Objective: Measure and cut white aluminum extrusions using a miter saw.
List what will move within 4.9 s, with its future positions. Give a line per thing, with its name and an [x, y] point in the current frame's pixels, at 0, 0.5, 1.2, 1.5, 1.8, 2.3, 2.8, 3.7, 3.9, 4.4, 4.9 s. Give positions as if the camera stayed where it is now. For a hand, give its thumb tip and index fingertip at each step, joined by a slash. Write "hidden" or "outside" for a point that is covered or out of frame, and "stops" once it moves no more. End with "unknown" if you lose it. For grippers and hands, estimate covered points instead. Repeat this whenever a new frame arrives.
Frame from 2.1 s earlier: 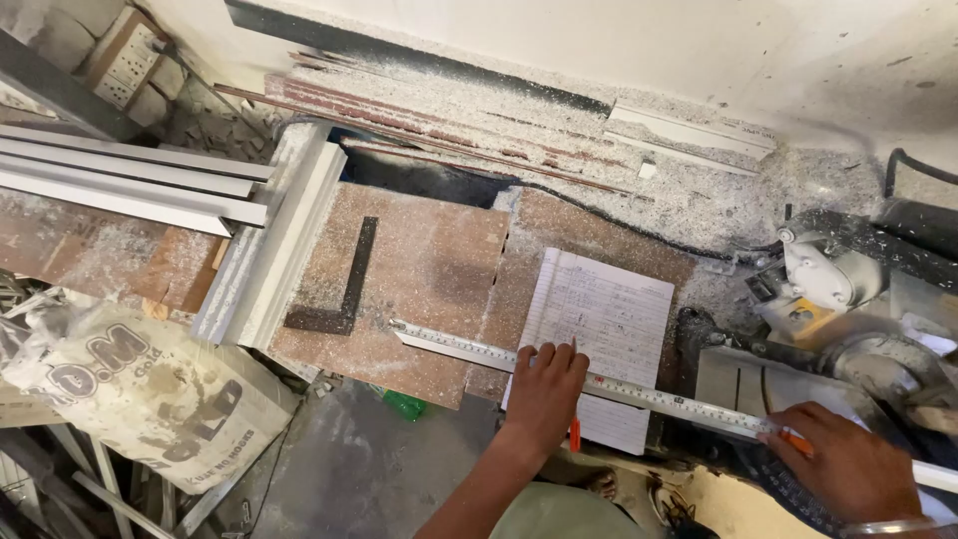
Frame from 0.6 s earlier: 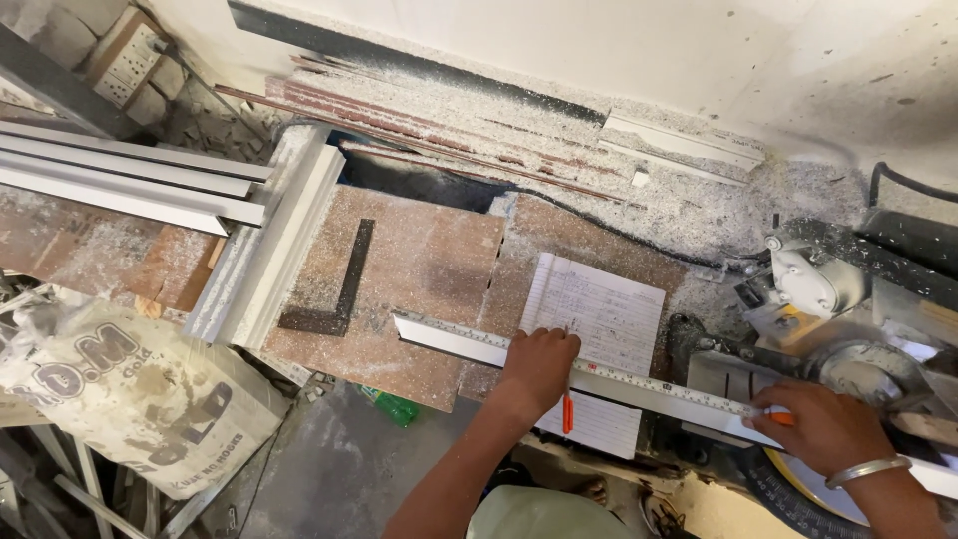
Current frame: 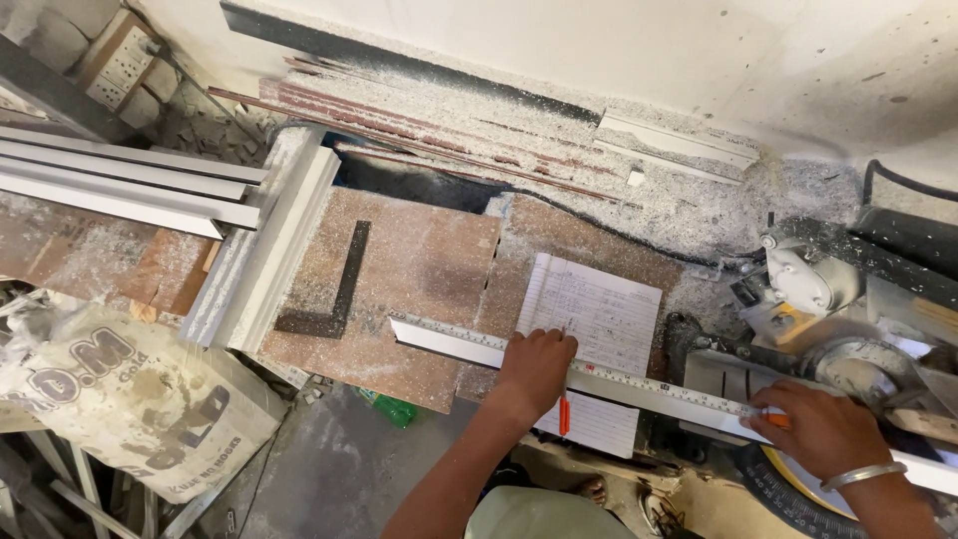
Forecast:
long white extrusion: [674, 406] [577, 399] [606, 397] [620, 396] [623, 398] [629, 396] [607, 398] [634, 405] [619, 404] [608, 393] [601, 388]
orange tape measure: [775, 419] [772, 446] [717, 434] [720, 432] [717, 434] [719, 431] [747, 441] [741, 443] [731, 444] [726, 435] [718, 431]
orange-capped pen: [564, 406] [447, 418] [396, 386] [535, 430] [545, 427] [538, 419] [350, 374] [545, 431] [512, 428] [458, 405] [469, 393]
left hand: [555, 369]/[562, 357] [430, 374]/[453, 356] [398, 348]/[399, 337] [531, 392]/[537, 378] [540, 392]/[552, 377] [537, 385]/[541, 372] [346, 337]/[348, 335] [544, 395]/[552, 384] [515, 394]/[524, 381] [453, 368]/[462, 356] [473, 374]/[472, 352]
right hand: [749, 422]/[761, 415] [754, 455]/[756, 429] [700, 440]/[713, 430] [703, 433]/[715, 426] [700, 440]/[715, 432] [701, 437]/[715, 428] [735, 449]/[745, 436] [730, 444]/[740, 438] [718, 446]/[731, 439] [703, 438]/[723, 429] [704, 428]/[722, 433]

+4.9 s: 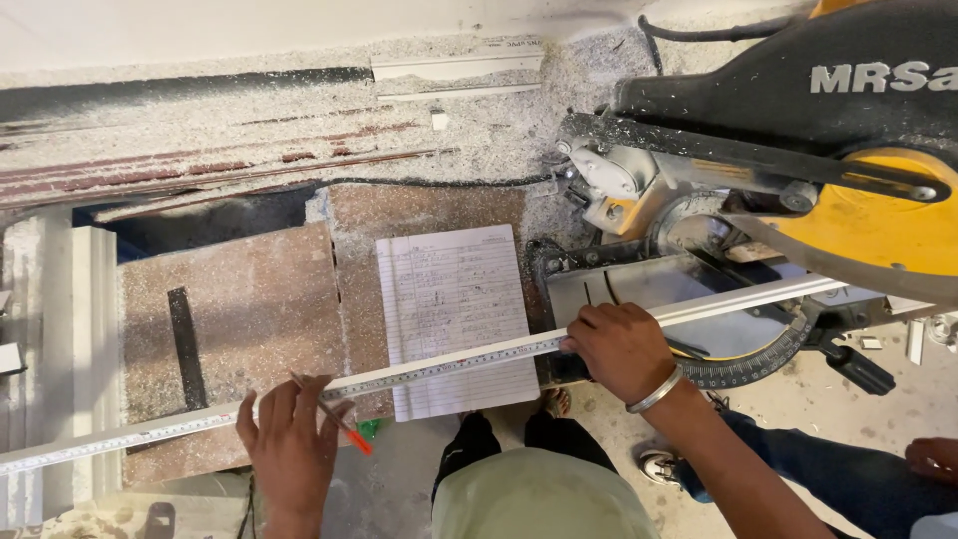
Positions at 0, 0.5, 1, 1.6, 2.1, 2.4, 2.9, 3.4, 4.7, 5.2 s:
orange-capped pen: [341, 425] [468, 443] [446, 430] [445, 427] [444, 426] [443, 425] [443, 424] [445, 425] [445, 421] [442, 417]
left hand: [338, 403]/[325, 383] [490, 394]/[485, 389] [478, 384]/[471, 383] [478, 383]/[469, 383] [476, 381]/[469, 380] stops

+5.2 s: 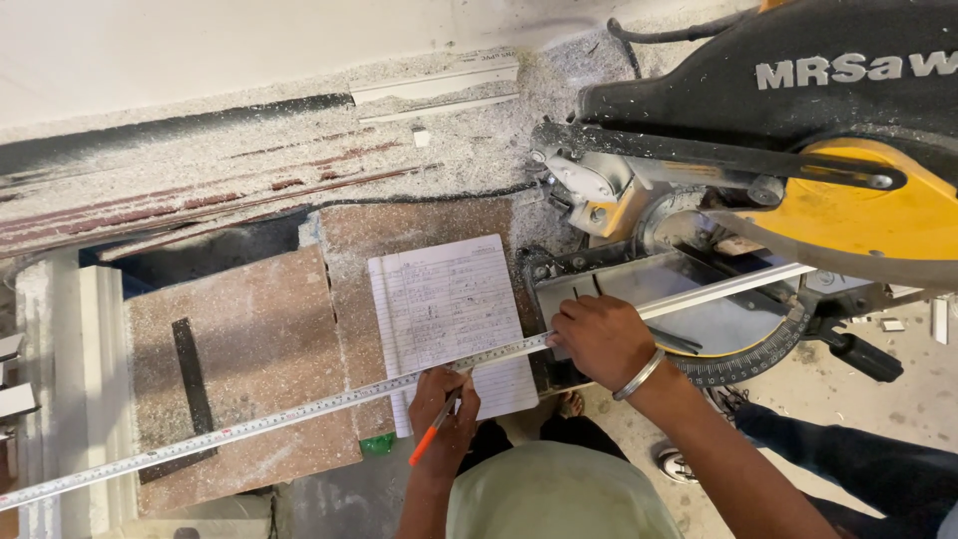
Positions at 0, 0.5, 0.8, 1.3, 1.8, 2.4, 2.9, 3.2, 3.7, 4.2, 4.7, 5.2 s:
long white extrusion: [457, 362] [457, 362] [463, 359] [446, 357] [446, 357] [436, 366] [475, 366] [485, 363] stops
orange tape measure: [561, 338] [562, 339] [563, 339] [576, 411] [537, 447] [462, 389] stops
orange-capped pen: [436, 424] [436, 423] [401, 429] [444, 455] [481, 477] [465, 463] [409, 426] [426, 376] [432, 371] stops
left hand: [466, 381]/[461, 383] [468, 381]/[462, 382] [443, 384]/[441, 390] [264, 486]/[292, 457] [506, 469]/[499, 456] [477, 436]/[461, 396] [452, 379]/[454, 361] [474, 373]/[475, 364] [476, 370]/[473, 368] stops
right hand: [551, 343]/[565, 335] [552, 343]/[566, 334] [555, 340]/[569, 335] [556, 437]/[563, 406] [530, 459]/[522, 378] [494, 369]/[496, 341] stops

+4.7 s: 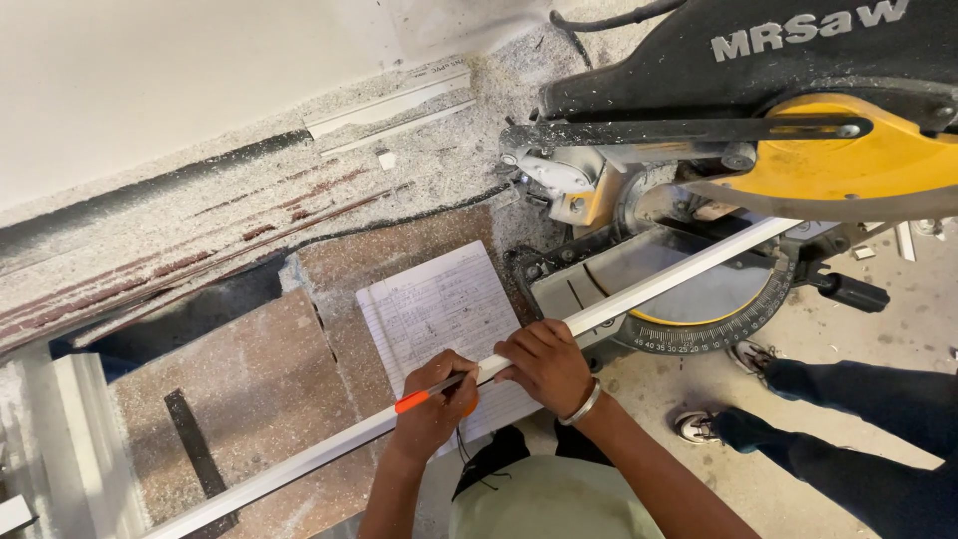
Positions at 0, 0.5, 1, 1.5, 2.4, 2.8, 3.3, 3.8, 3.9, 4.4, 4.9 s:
long white extrusion: [486, 367] [488, 365] [488, 366] [489, 366] [498, 379] [617, 312] [853, 167] [808, 183] [796, 183] [739, 210] [672, 279]
orange-capped pen: [434, 389] [431, 387] [428, 388] [429, 386] hidden hidden hidden [649, 348] [664, 333] [834, 208] [839, 230]
left hand: [477, 374]/[474, 376] [475, 373]/[473, 374] [475, 375]/[473, 375] [474, 374]/[474, 375] [390, 444]/[377, 427] unknown
right hand: [497, 376]/[498, 348] [498, 374]/[498, 346] [497, 374]/[497, 347] [498, 375]/[499, 347] [508, 386]/[507, 356] [647, 310]/[662, 275] [821, 190]/[845, 139] [852, 165]/[851, 135] [854, 160]/[854, 129] [852, 157]/[840, 128] outside

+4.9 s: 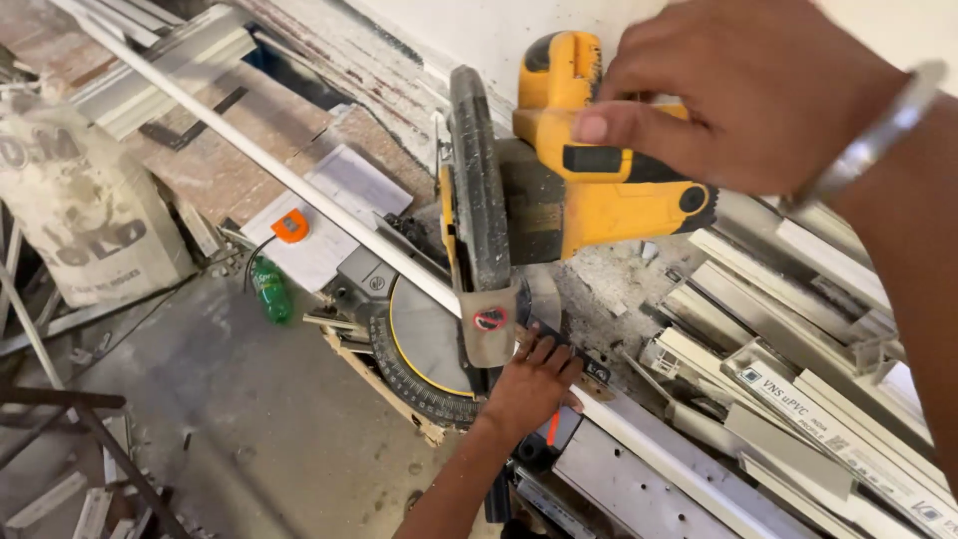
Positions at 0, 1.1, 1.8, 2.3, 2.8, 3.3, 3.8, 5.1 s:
long white extrusion: [446, 298] [479, 289] [489, 289] [479, 291] [468, 298] [497, 332] [499, 333] [432, 294]
orange-capped pen: [554, 425] [573, 414] [579, 413] [573, 413] hidden hidden hidden hidden
yellow and black miter saw: [524, 210] [542, 262] [545, 254] [548, 257] [542, 266] [506, 253] [512, 256] [530, 292]
left hand: [578, 407]/[572, 361] [531, 357]/[536, 329] [491, 333]/[490, 308] [483, 320]/[478, 294] [543, 315]/[533, 286] [544, 349]/[538, 332] [544, 354]/[540, 334] [564, 334]/[566, 312]
right hand: [567, 133]/[617, 113] [602, 336]/[648, 294] [604, 330]/[644, 292] [610, 337]/[652, 302] [574, 366]/[626, 316] [568, 300]/[603, 249] [576, 315]/[613, 267] [563, 416]/[609, 369]

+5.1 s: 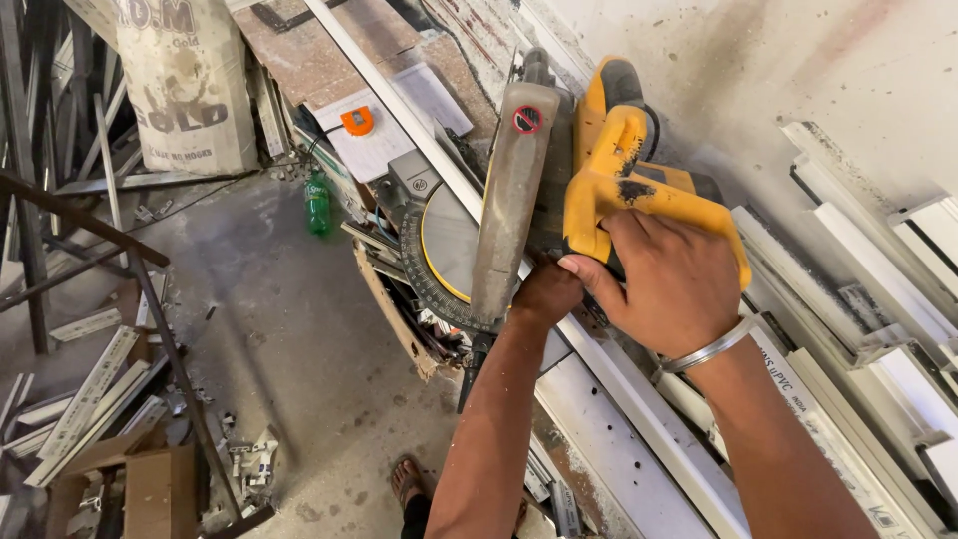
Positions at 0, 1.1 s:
long white extrusion: [470, 202] [483, 220]
yellow and black miter saw: [561, 187] [518, 205]
left hand: [582, 268]/[589, 252] [580, 292]/[576, 272]
right hand: [563, 263]/[614, 239] [524, 313]/[565, 287]

